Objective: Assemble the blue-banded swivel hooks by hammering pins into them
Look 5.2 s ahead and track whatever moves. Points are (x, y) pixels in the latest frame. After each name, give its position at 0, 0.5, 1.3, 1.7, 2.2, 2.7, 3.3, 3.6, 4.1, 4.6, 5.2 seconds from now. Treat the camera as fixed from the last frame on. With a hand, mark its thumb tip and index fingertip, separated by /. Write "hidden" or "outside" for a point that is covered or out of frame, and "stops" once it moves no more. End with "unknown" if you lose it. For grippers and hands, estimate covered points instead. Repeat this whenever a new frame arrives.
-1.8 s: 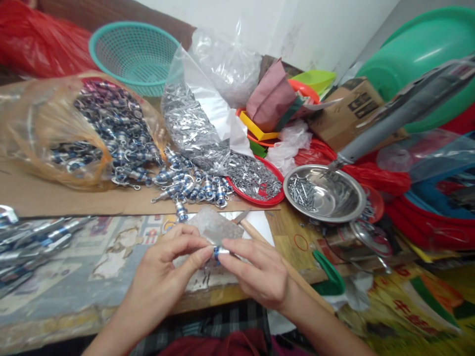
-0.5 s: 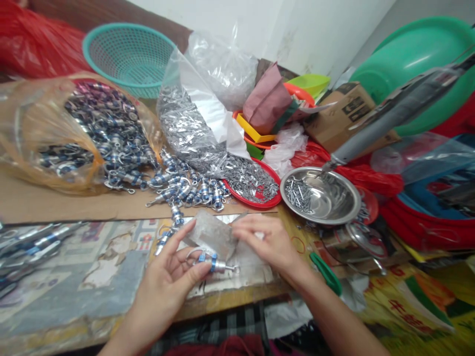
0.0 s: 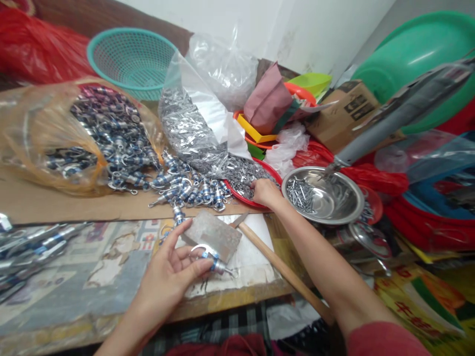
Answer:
wooden-handled hammer: (276, 261) (276, 261) (276, 261) (276, 261) (276, 261) (270, 261) (278, 251) (281, 262) stops
left hand: (214, 255)/(192, 221) (214, 257)/(192, 221) (213, 260)/(192, 221) (214, 259)/(192, 220) (214, 259)/(191, 221) (214, 259)/(191, 221) (214, 260)/(207, 248) (211, 256)/(212, 257) (214, 257)/(213, 239) (208, 256)/(216, 251) (208, 259)/(213, 259)
right hand: (255, 195)/(250, 189) (251, 193)/(247, 194) (208, 250)/(203, 251) (212, 249)/(206, 254) (250, 234)/(248, 221) (271, 270)/(253, 243) (265, 251)/(258, 231) (262, 199)/(257, 199) (242, 204)/(239, 202) (214, 254)/(209, 254) (219, 277)/(215, 255)

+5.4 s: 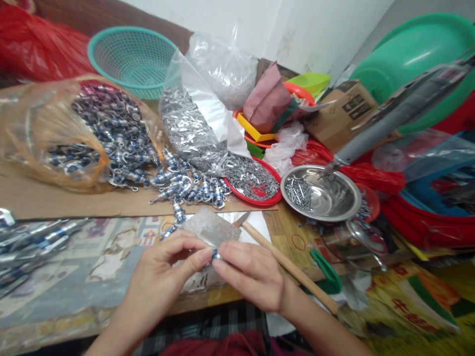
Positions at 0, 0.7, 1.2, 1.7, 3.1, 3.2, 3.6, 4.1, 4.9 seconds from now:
wooden-handled hammer: (280, 257) (280, 257) (280, 257) hidden (280, 249) (272, 248) (268, 266) (280, 255) (280, 255)
blue-banded swivel hook: (216, 254) (215, 257) (213, 253) (212, 253) (213, 254) (210, 252) (210, 252) (164, 246) (70, 233)
blue-banded swivel hook: (169, 231) (169, 231) (169, 231) (169, 231) (169, 231) (169, 231) (169, 231) (169, 231) (208, 242)
left hand: (211, 251)/(213, 258) (219, 255)/(201, 229) (215, 253)/(197, 230) (215, 254)/(198, 229) stops
right hand: (229, 277)/(214, 270) (258, 194)/(251, 191) (249, 197)/(244, 195) (224, 247)/(214, 251) (270, 250)/(264, 235) (272, 264)/(257, 238) (262, 263)/(242, 241) (260, 210)/(255, 206) (250, 188)/(244, 189)

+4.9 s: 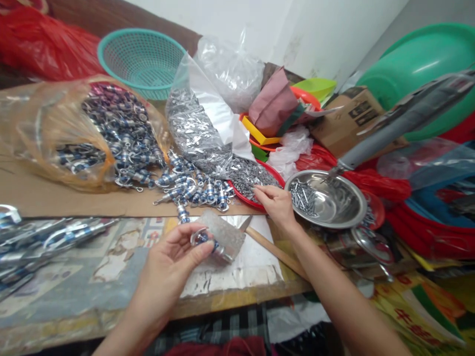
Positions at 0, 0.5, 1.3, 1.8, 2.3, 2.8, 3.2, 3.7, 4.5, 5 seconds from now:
blue-banded swivel hook: (214, 246) (219, 250) (215, 258) (216, 257) (217, 259) (219, 266) (217, 258) stops
left hand: (214, 241)/(206, 229) (215, 251)/(214, 235) (211, 252)/(212, 248) (208, 258)/(211, 264) (217, 262)/(209, 233) (217, 259)/(202, 229) (217, 255)/(196, 229) (217, 255)/(195, 233) (217, 256)/(196, 233) (216, 256)/(203, 237)
right hand: (255, 192)/(248, 192) (225, 239)/(213, 234) (219, 256)/(222, 236) (229, 276)/(216, 273) (218, 273)/(215, 262) (277, 219)/(268, 219) (246, 236)/(236, 233) (211, 246)/(204, 247) (266, 263)/(253, 234) (265, 249)/(257, 227)

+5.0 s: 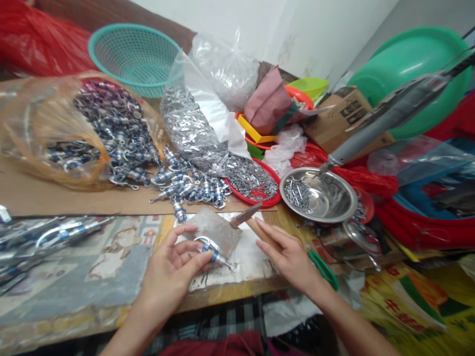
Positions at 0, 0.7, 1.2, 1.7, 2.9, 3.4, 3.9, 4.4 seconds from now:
left hand: (213, 250)/(199, 232) (206, 251)/(212, 251) (208, 251)/(207, 233) (210, 253)/(219, 242) (213, 252)/(197, 224) (213, 248)/(193, 221) stops
right hand: (260, 244)/(252, 222) (256, 190)/(250, 187) (222, 233)/(217, 220) (221, 251)/(219, 233) (237, 224)/(232, 224) (250, 191)/(246, 188) (217, 240)/(206, 244) (221, 246)/(208, 252)

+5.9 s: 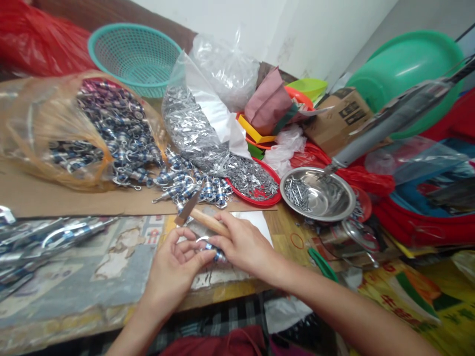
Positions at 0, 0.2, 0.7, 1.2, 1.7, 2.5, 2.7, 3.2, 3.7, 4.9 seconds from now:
wooden-handled hammer: (226, 232) (228, 233) (278, 248) (282, 238) (284, 249) stops
blue-banded swivel hook: (215, 252) (215, 253) (218, 253) (216, 251) (219, 248) (213, 240) (212, 239) (219, 244) (212, 246) (214, 248)
left hand: (216, 249)/(194, 238) (216, 251)/(193, 239) (216, 251)/(193, 241) (217, 251)/(209, 242) (214, 245)/(218, 244) (213, 244)/(215, 226) (212, 246)/(216, 234) (211, 242)/(214, 244) (216, 250)/(201, 227) (215, 250)/(195, 233)
right hand: (213, 239)/(210, 225) (213, 239)/(211, 225) (267, 260)/(249, 235) (263, 238)/(258, 219) (264, 193)/(259, 195) (221, 232)/(216, 230) (217, 242)/(213, 241) (235, 262)/(219, 257) (242, 218)/(235, 216) (220, 238)/(212, 244)

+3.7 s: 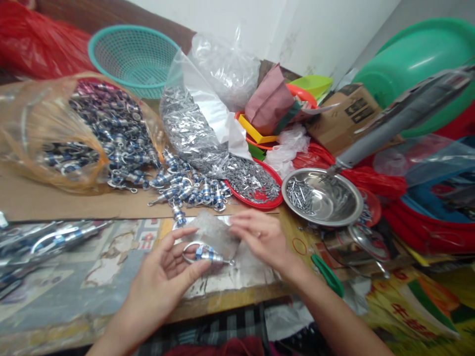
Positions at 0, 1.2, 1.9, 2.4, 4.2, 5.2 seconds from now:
blue-banded swivel hook: (206, 253) (207, 255) (204, 252) (204, 252) hidden (56, 290)
blue-banded swivel hook: (178, 215) (178, 215) (178, 215) (178, 215) (178, 215) (206, 250)
left hand: (209, 258)/(196, 232) (208, 258)/(189, 239) (207, 259)/(204, 241) (208, 259)/(206, 241) unknown
right hand: (238, 223)/(231, 221) (214, 244)/(206, 252) (209, 271)/(214, 271) (211, 277)/(214, 275) (261, 222)/(256, 216) (243, 201)/(237, 199)

